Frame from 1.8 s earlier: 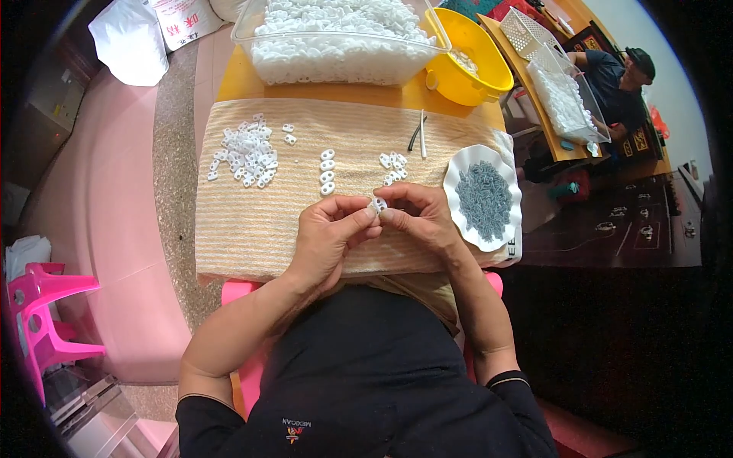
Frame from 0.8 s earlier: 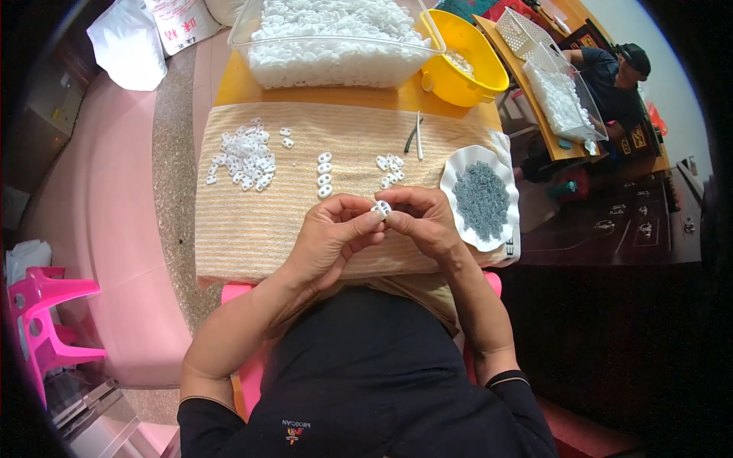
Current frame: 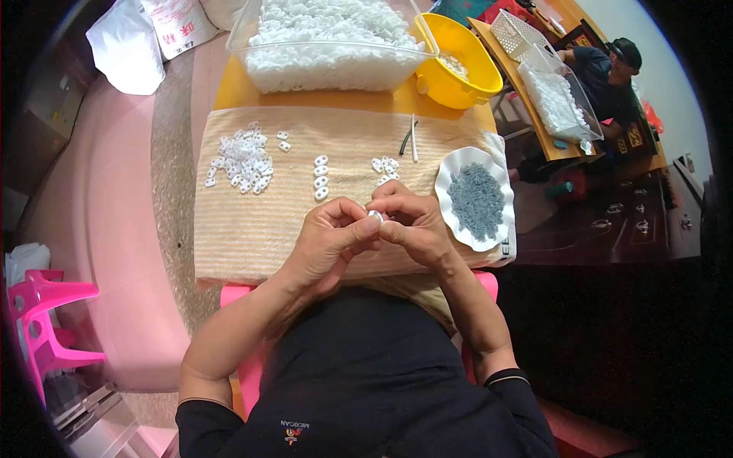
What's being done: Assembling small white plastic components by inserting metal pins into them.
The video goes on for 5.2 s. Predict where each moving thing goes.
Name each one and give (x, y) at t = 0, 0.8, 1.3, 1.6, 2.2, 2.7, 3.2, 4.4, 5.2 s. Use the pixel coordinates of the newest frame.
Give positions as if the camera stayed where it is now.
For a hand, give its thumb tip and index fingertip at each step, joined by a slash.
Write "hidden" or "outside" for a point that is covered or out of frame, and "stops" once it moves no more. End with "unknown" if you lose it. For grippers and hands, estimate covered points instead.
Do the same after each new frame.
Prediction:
white plastic two-hole cap: (376, 215) (449, 110) (478, 69) hidden hidden hidden hidden hidden hidden
left hand: (372, 220)/(366, 221) (369, 212)/(367, 214) (364, 206)/(365, 210) (359, 200)/(362, 204) (341, 192)/(342, 193) (360, 203)/(361, 198) (361, 204)/(361, 200) (345, 192)/(346, 192) unknown
right hand: (381, 232)/(369, 210) (425, 205)/(421, 198) (477, 75)/(478, 63) (436, 120)/(432, 104) (387, 190)/(386, 186) (372, 202)/(368, 198) (374, 213)/(367, 206) (381, 242)/(378, 233) (388, 220)/(388, 212)

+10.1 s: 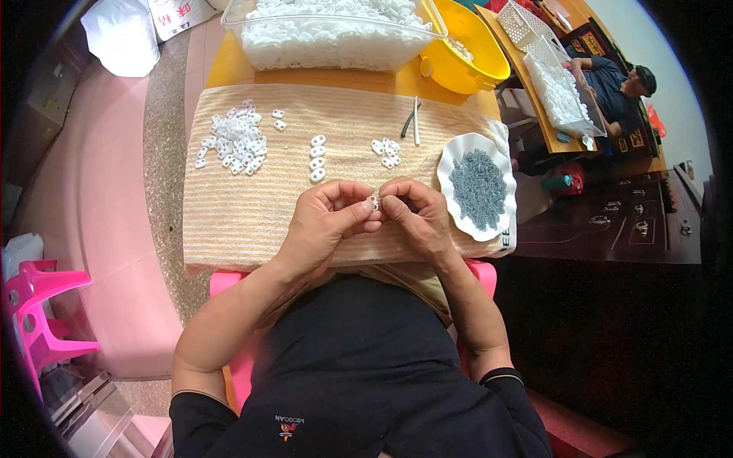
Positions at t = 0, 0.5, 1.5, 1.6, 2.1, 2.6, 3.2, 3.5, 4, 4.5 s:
small white plastic base: (373, 202) (373, 200) (373, 200) (373, 201) (374, 201) (373, 198) (371, 199) (346, 175) (299, 142) (302, 145)
left hand: (368, 202)/(372, 195) (367, 200)/(369, 193) (372, 202)/(372, 197) (371, 202)/(373, 197) (374, 203)/(375, 198) (371, 200)/(374, 197) (367, 199)/(368, 194) (342, 181)/(343, 172) (289, 149)/(288, 138) (296, 151)/(293, 143)
right hand: (386, 200)/(381, 198) (384, 204)/(380, 200) (382, 202)/(378, 204) (381, 202)/(378, 205) (381, 199)/(379, 209) (384, 197)/(377, 207) (386, 196)/(378, 204) (384, 182)/(381, 186) (330, 144)/(321, 134) (335, 146)/(331, 135)

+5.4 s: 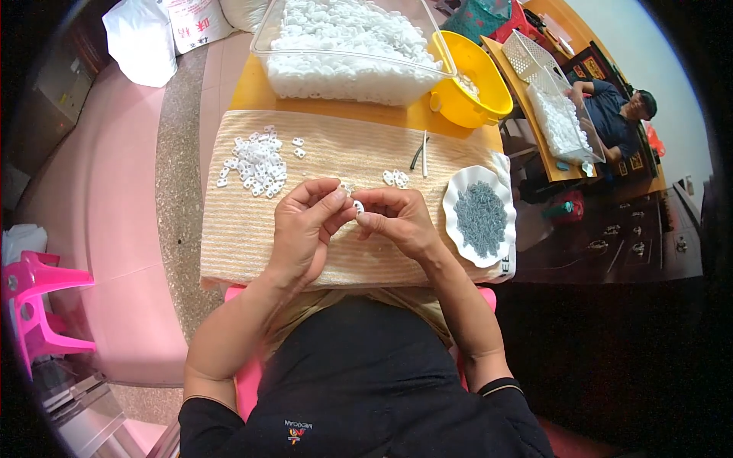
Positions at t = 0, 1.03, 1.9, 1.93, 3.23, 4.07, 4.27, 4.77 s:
white plastic two-hole cap: (359, 207) (378, 200) (379, 201) (379, 201) (374, 208) stops
small white plastic base: (344, 189) hidden (362, 206) (362, 206) (366, 211) (369, 213) (369, 215) (369, 219)
right hand: (361, 215)/(353, 198) (379, 210)/(372, 193) (380, 211)/(374, 194) (380, 211)/(374, 194) (377, 217)/(370, 199) (379, 220)/(370, 202) (380, 221)/(370, 204) (380, 227)/(370, 206)

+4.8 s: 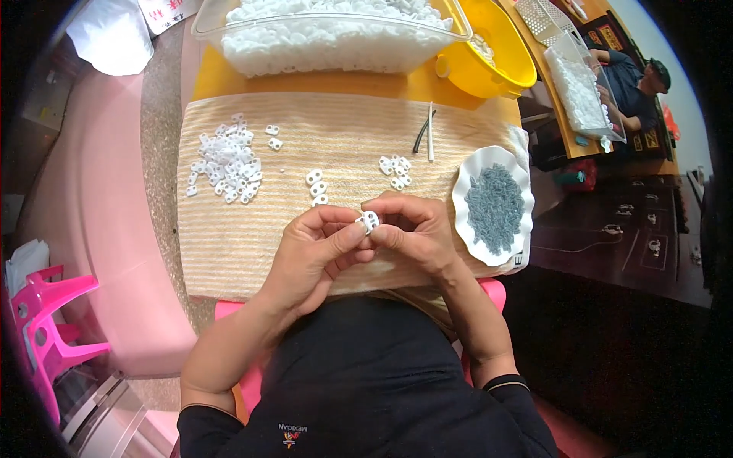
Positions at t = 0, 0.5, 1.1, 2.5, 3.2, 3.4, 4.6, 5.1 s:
left hand: (355, 226)/(358, 217) (362, 236)/(358, 229) (366, 239)/(360, 234) outside outside outside outside (403, 343)/(379, 346)
right hand: (375, 234)/(363, 207) (374, 246)/(363, 220) (374, 242)/(366, 228) (389, 268)/(385, 258) (387, 275)/(384, 269) (389, 281)/(385, 275) (377, 312)/(377, 308) (410, 276)/(409, 268)

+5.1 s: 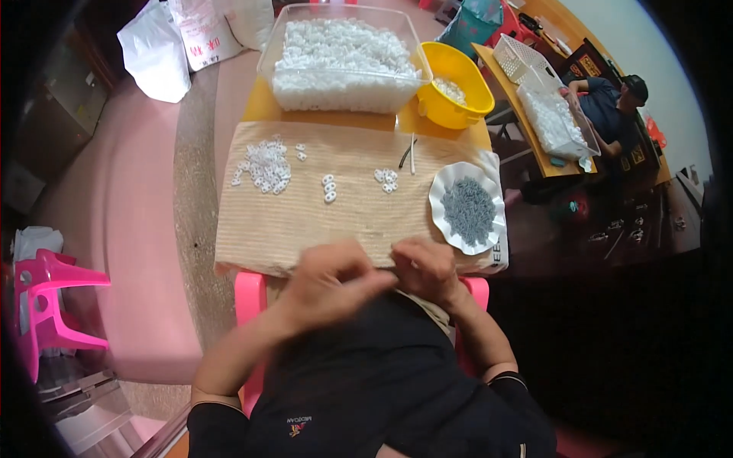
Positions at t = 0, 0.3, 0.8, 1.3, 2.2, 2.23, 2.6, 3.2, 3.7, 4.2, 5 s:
left hand: (387, 283)/(368, 284) (331, 245)/(318, 257) (342, 252)/(330, 263) (344, 262)/(332, 271) (346, 265)/(334, 273) (346, 265)/(334, 273) (350, 266)/(340, 274) (349, 267)/(337, 274) (349, 267)/(339, 275) (350, 268)/(338, 275) (390, 201)/(382, 193)
right hand: (398, 259)/(396, 249) (401, 231)/(403, 223) (377, 239)/(375, 231) (381, 242)/(382, 240) (397, 240)/(394, 234) (399, 237)/(397, 232) (400, 225)/(403, 224) (380, 242)/(377, 234) (384, 246)/(383, 240) (384, 246)/(380, 239) (400, 225)/(402, 221)

